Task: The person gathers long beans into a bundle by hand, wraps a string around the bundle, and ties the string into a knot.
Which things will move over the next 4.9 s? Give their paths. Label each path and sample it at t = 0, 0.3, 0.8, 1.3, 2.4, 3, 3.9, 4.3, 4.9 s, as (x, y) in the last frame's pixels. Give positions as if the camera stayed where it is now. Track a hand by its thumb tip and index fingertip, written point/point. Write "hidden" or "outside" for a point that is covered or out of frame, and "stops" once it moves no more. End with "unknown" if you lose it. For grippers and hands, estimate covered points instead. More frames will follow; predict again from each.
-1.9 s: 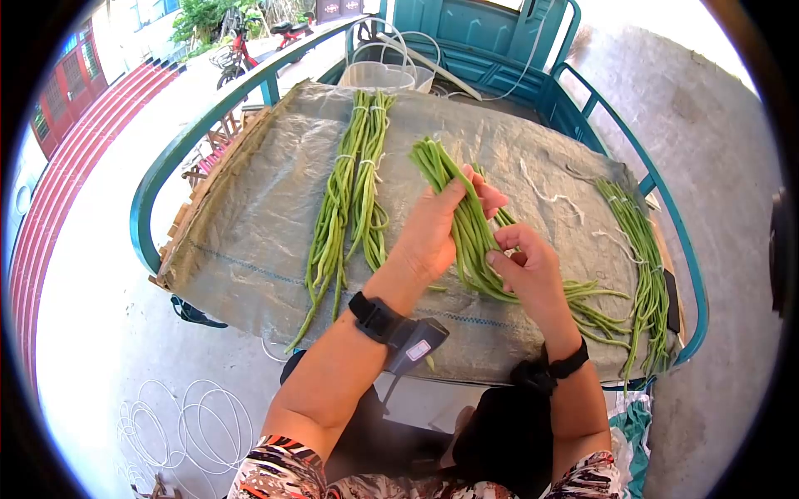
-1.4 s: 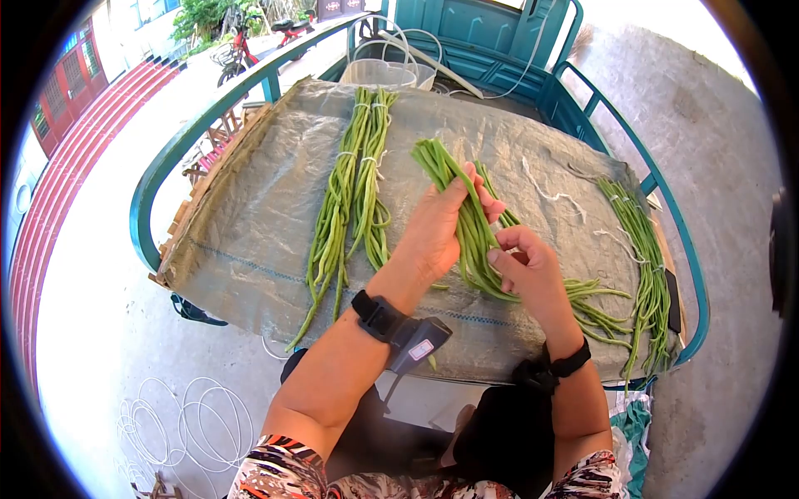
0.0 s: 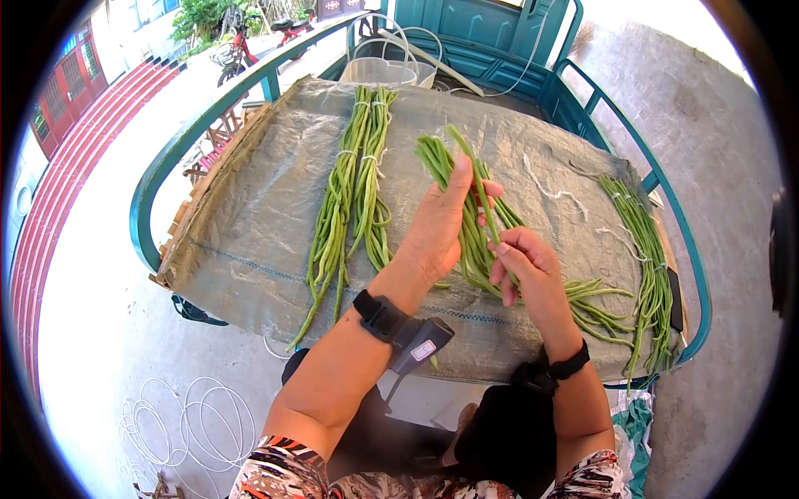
bundle of long green beans: (477, 249) (475, 248) (473, 248) (473, 250) (477, 259) (483, 265) (482, 265) stops
single long green bean: (496, 240) (491, 241) (491, 244) (492, 245) (542, 249) hidden hidden hidden hidden
single long green bean: hidden hidden hidden hidden (519, 234) (529, 246) (556, 222) (519, 235) (502, 240)
left hand: (458, 156)/(482, 180) (475, 163)/(481, 182) (479, 169)/(479, 193) (466, 162)/(478, 187) (416, 168)/(429, 190) (420, 171)/(431, 191) (440, 169)/(446, 185) (451, 163)/(466, 173) (469, 165)/(480, 177)
right hand: (505, 245)/(496, 252) (497, 251)/(495, 254) (493, 256)/(496, 252) (494, 257)/(497, 252) (607, 215)/(611, 225) (535, 253)/(537, 246) (550, 211)/(544, 206) (517, 236)/(521, 229) (504, 249)/(512, 241)

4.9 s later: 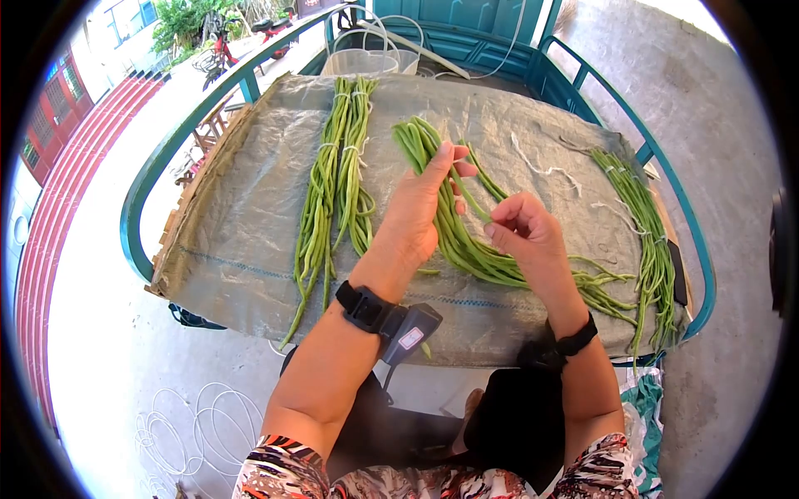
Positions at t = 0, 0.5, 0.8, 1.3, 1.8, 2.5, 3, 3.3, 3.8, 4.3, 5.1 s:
single long green bean: (487, 221) (499, 214) (509, 210) (525, 212) (549, 244) hidden hidden hidden hidden hidden hidden
single long green bean: hidden (504, 204) (504, 204) (504, 204) (504, 204) (504, 204) (497, 199) (501, 192) (447, 218) (450, 204) (448, 206)
left hand: (445, 145)/(460, 157) (414, 144)/(430, 167) (393, 150)/(409, 170) (384, 155)/(400, 173) (396, 153)/(404, 168) (395, 157)/(403, 169) (400, 156)/(407, 168) (410, 145)/(418, 162) (409, 136)/(425, 149) (424, 140)/(426, 151) (415, 137)/(421, 153)
right hand: (491, 229)/(499, 221) (517, 226)/(521, 212) (564, 220)/(563, 206) (648, 195)/(661, 190) (671, 224)/(681, 188) (528, 190)/(518, 171) (509, 194)/(508, 188) (509, 154)/(504, 150) (464, 217)/(459, 210) (469, 206)/(470, 205) (466, 206)/(459, 209)

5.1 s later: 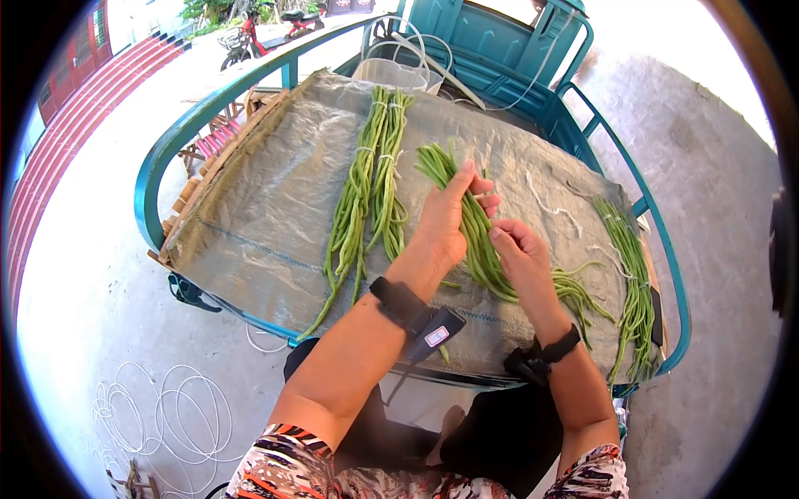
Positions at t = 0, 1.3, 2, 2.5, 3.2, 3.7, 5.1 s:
bundle of long green beans: (483, 256) (483, 266) (488, 275) (494, 273) (481, 258) (481, 260) (497, 253)
single long green bean: hidden (515, 248) (671, 192) (603, 221) (496, 243) (500, 247) hidden
left hand: (470, 163)/(470, 178) (452, 175)/(453, 190) (443, 177)/(445, 194) (460, 167)/(464, 187) (455, 154)/(470, 178) (467, 163)/(471, 180) (450, 165)/(450, 185)
right hand: (498, 231)/(490, 233) (511, 240)/(515, 243) (694, 108)/(687, 103) (606, 184)/(588, 183) (504, 245)/(487, 242) (508, 252)/(492, 250) (567, 278)/(569, 268)

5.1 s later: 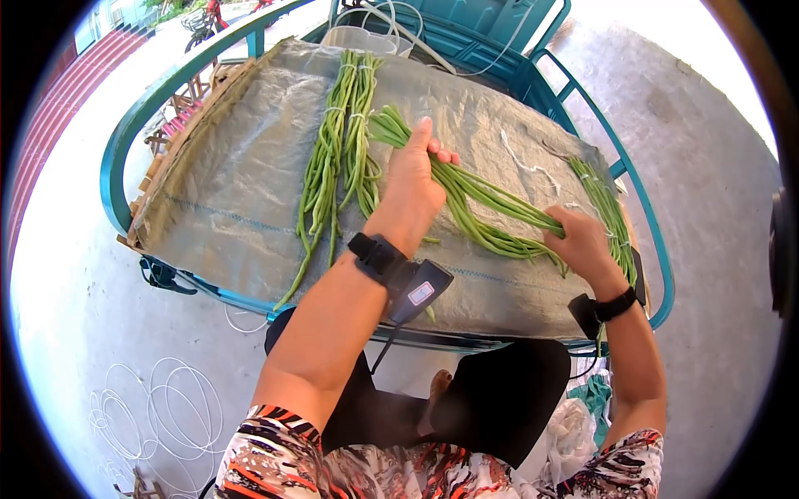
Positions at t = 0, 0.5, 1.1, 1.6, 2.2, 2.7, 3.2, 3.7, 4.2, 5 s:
bundle of long green beans: (477, 206) (472, 209) (467, 203) (469, 199) (484, 228) (475, 212) (476, 209) (469, 211) (463, 212) (458, 215)
white string: (527, 168) (527, 168) (527, 168) (527, 168) (527, 168) (520, 158) (486, 161) (480, 171) (447, 165) (430, 170)
left hand: (425, 117)/(425, 137) (406, 119)/(411, 136) (420, 110)/(418, 122) (392, 115)/(399, 135) (412, 133)/(421, 154) (429, 125)/(433, 143) (469, 129)/(454, 131) (463, 140)/(443, 139) (449, 144)/(425, 147) (428, 156)/(390, 141)
right hand: (550, 232)/(552, 221) (616, 248)/(611, 234) (441, 206)/(448, 178) (491, 230)/(497, 212) (624, 267)/(617, 262) (528, 170)/(529, 166) (469, 141)/(465, 147) (465, 149)/(458, 151) (428, 181)/(427, 175) (411, 185)/(412, 177)

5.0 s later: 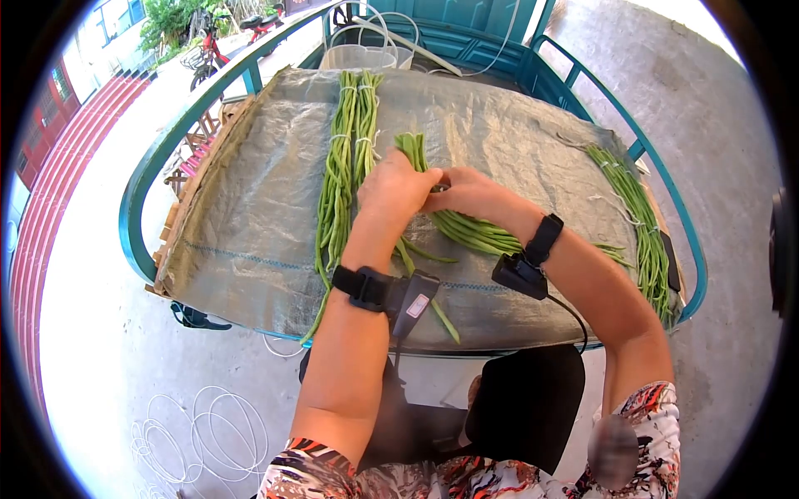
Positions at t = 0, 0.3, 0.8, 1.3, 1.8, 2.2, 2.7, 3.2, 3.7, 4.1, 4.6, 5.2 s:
white string: (439, 188) (430, 187) (412, 170) (431, 160) (436, 166) (433, 170) (434, 161) (416, 170) (421, 175) stops
left hand: (436, 174)/(397, 163) (412, 166)/(381, 156) (395, 146)/(397, 142) (442, 178)/(431, 157) (434, 176)/(421, 145) (428, 176)/(410, 138) (430, 177)/(412, 151) (416, 172)/(404, 155) (413, 167)/(398, 150) (420, 179)/(414, 167) stops
right hand: (422, 208)/(423, 198) (440, 189)/(436, 183) (425, 180)/(421, 181) (442, 156)/(437, 152) (441, 166)/(428, 153) (429, 167)/(427, 167) (440, 157)/(441, 160) (426, 182)/(424, 186) stops

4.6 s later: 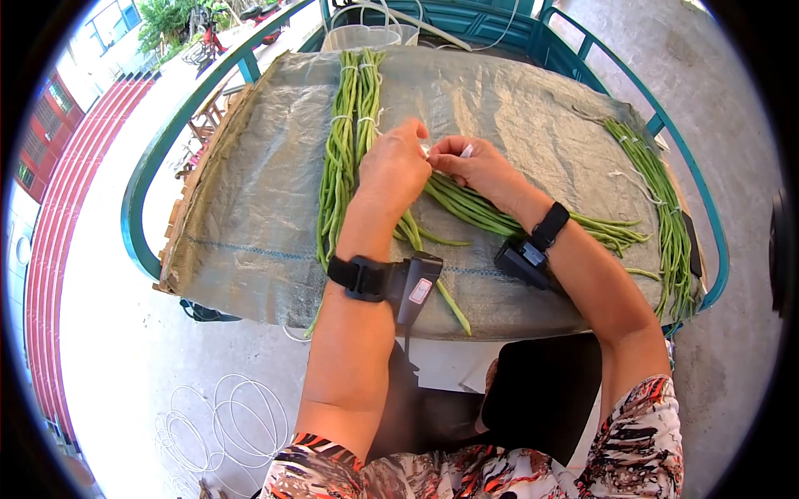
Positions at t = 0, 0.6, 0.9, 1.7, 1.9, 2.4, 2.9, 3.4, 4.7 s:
bundle of long green beans: (478, 211) (478, 211) (478, 211) (478, 211) (478, 211) (478, 211) (478, 211) (478, 211) (518, 195)
white string: (427, 151) (427, 155) (428, 155) (430, 155) (429, 155) (429, 153) (432, 154) (425, 149) (491, 93)
left hand: (419, 164)/(416, 145) (421, 160)/(415, 148) (418, 162)/(412, 152) (420, 161)/(415, 155) (419, 164)/(413, 160) (422, 164)/(412, 162) (419, 163)/(413, 164) (420, 175)/(419, 172) (495, 169)/(496, 162)
right hand: (432, 158)/(430, 164) (433, 162)/(430, 165) (432, 162)/(431, 165) (432, 161)/(431, 167) (432, 157)/(433, 166) (432, 157)/(431, 165) (440, 160)/(438, 161) (427, 142)/(427, 141) (484, 123)/(490, 128)

